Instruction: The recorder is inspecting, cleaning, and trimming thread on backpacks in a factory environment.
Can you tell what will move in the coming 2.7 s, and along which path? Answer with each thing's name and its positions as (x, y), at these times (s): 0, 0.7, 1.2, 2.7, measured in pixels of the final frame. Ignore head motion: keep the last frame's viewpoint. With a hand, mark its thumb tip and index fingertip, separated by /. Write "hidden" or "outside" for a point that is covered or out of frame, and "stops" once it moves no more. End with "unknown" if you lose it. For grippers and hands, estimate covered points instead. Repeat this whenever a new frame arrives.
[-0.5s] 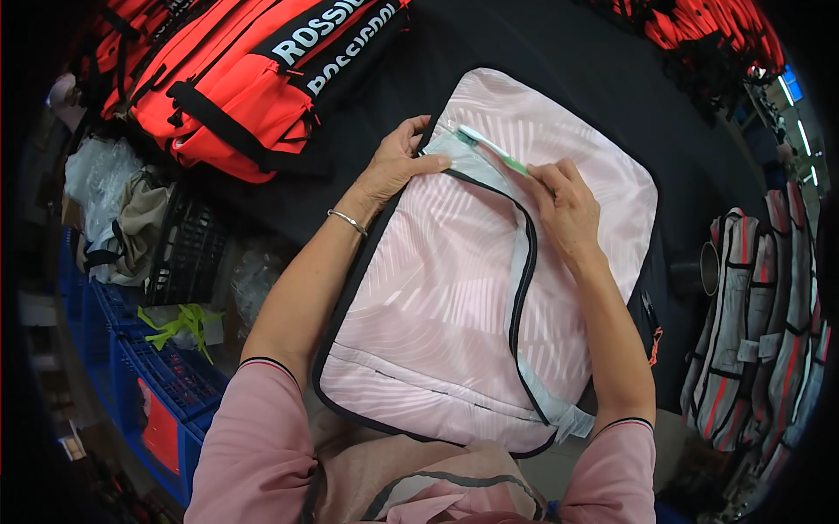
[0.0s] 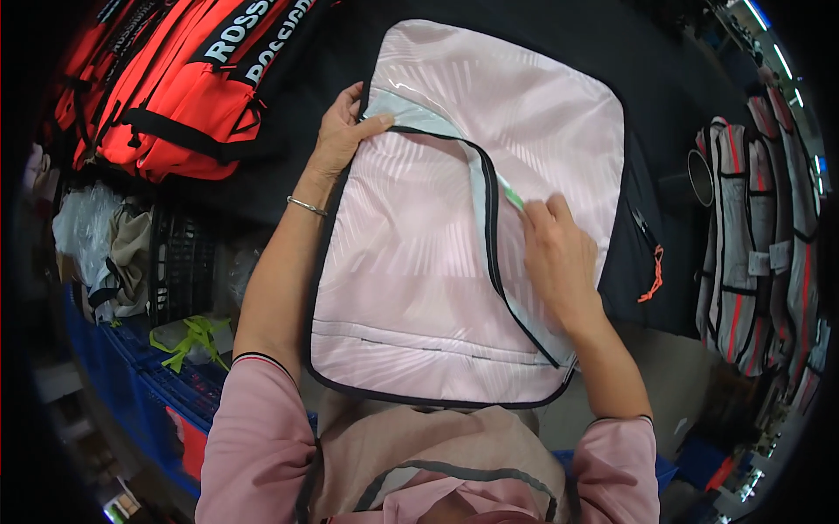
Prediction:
pink patterned backpack panel with black trim: (465, 216) (476, 220) (468, 233) (467, 256)
green and white toothbrush: (514, 198) (503, 259) (490, 223) (550, 330)
left hand: (390, 118)/(370, 85) (452, 200)/(455, 207) (428, 213)/(439, 212) (443, 311)/(459, 303)
right hand: (536, 224)/(536, 219) (528, 316)/(529, 291) (509, 275)/(511, 270) (586, 354)/(578, 339)

